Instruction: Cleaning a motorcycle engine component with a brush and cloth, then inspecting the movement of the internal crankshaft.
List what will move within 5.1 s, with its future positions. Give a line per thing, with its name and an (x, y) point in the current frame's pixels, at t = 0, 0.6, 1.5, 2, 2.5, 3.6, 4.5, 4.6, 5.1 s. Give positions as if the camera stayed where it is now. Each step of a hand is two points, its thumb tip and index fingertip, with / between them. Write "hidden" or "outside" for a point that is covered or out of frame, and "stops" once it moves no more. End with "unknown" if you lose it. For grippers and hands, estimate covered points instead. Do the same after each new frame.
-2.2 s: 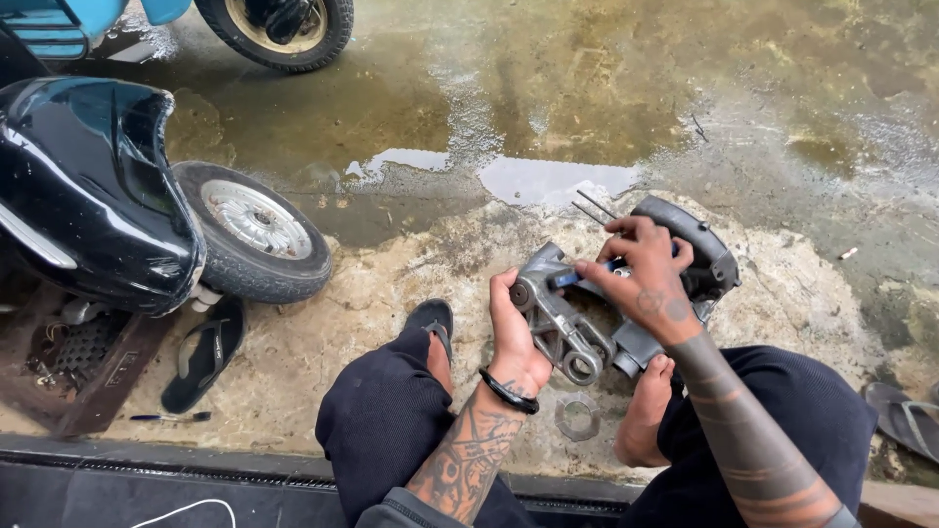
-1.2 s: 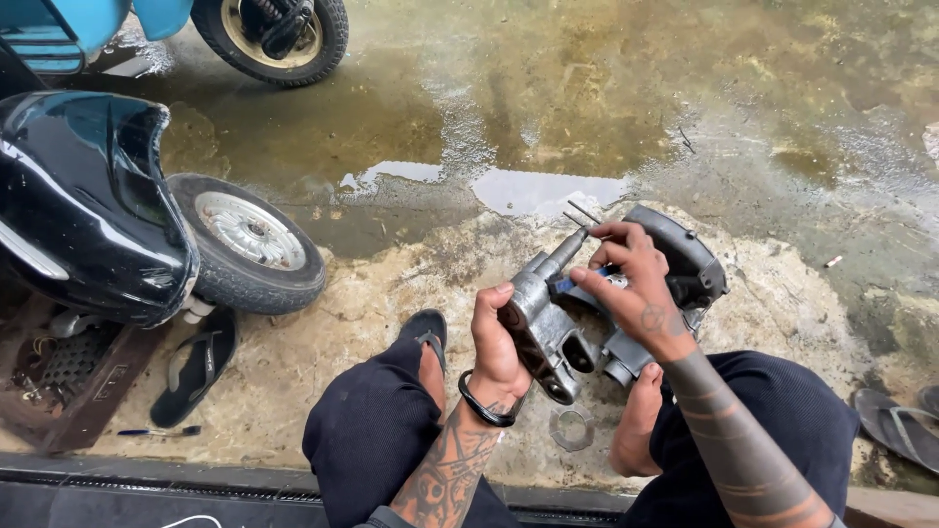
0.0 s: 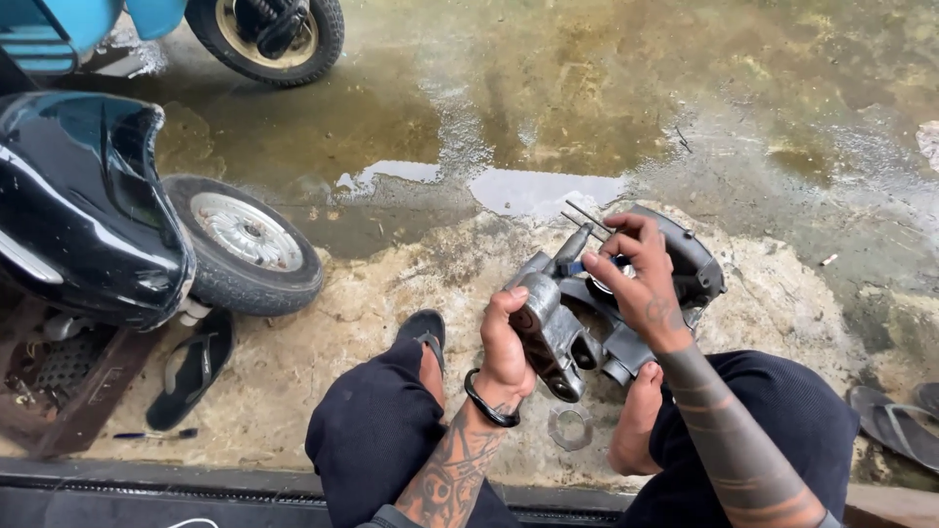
small blue cleaning brush: (580, 267) (576, 273) (583, 258) (591, 246) (577, 275) (588, 254) (587, 256) (579, 273) (589, 254)
left hand: (533, 276)/(549, 254) (530, 286)/(550, 258) (539, 290)/(563, 273) (541, 296)/(561, 291) (544, 290)/(569, 277) (539, 289)/(565, 267) (546, 288)/(560, 270) (547, 287)/(558, 270) (540, 293)/(553, 272)

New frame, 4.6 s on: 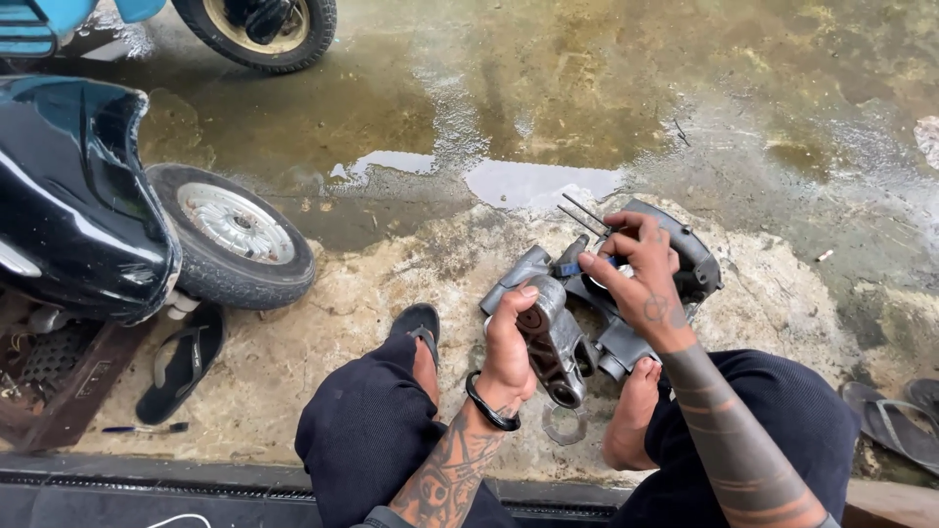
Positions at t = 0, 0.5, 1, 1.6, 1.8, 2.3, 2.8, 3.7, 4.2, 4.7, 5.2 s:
small blue cleaning brush: (575, 268) (585, 250) (587, 256) (587, 249) (576, 257) (586, 237) (590, 230) (589, 235) (579, 261) (591, 242) (581, 263)
left hand: (542, 283)/(554, 265) (536, 289)/(549, 268) (544, 288)/(559, 271) (540, 287)/(551, 269) (535, 290)/(548, 269) (533, 290)/(551, 265) (532, 281)/(550, 254) (525, 292)/(550, 275) (531, 294)/(556, 281) stops
right hand: (580, 251)/(604, 267) (585, 247)/(606, 265) (592, 248)/(613, 266) (594, 243)/(612, 264) (587, 244)/(603, 266) (591, 233)/(604, 259) (595, 230)/(607, 255) (602, 227)/(609, 251) (589, 249)/(604, 266) (593, 240)/(608, 259) (592, 255)/(606, 273)

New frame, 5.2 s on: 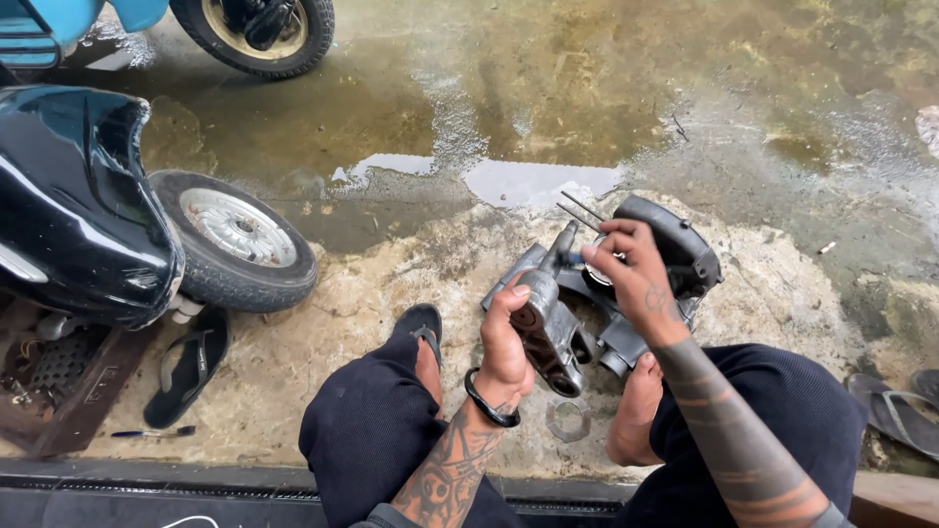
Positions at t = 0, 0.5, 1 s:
small blue cleaning brush: (577, 258) (565, 275) (568, 268)
left hand: (528, 289)/(548, 267) (520, 284)/(540, 252) (516, 275)/(539, 250)

